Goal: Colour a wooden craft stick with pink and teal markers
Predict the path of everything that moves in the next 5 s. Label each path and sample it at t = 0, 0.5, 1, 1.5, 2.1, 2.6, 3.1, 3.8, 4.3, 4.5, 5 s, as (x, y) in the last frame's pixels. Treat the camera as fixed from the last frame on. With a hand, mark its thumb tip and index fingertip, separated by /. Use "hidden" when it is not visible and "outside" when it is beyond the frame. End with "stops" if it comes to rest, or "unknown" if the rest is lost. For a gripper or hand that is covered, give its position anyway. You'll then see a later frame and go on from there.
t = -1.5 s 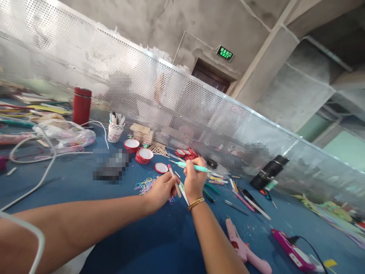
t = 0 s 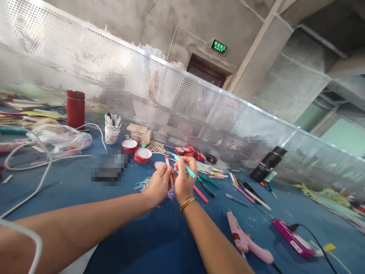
wooden craft stick with pink tip: (169, 170) (168, 167) (167, 166) (168, 166) (167, 164) stops
right hand: (182, 159)/(181, 161) (177, 160)/(178, 162) (178, 159)/(178, 162) (178, 160)/(177, 163) stops

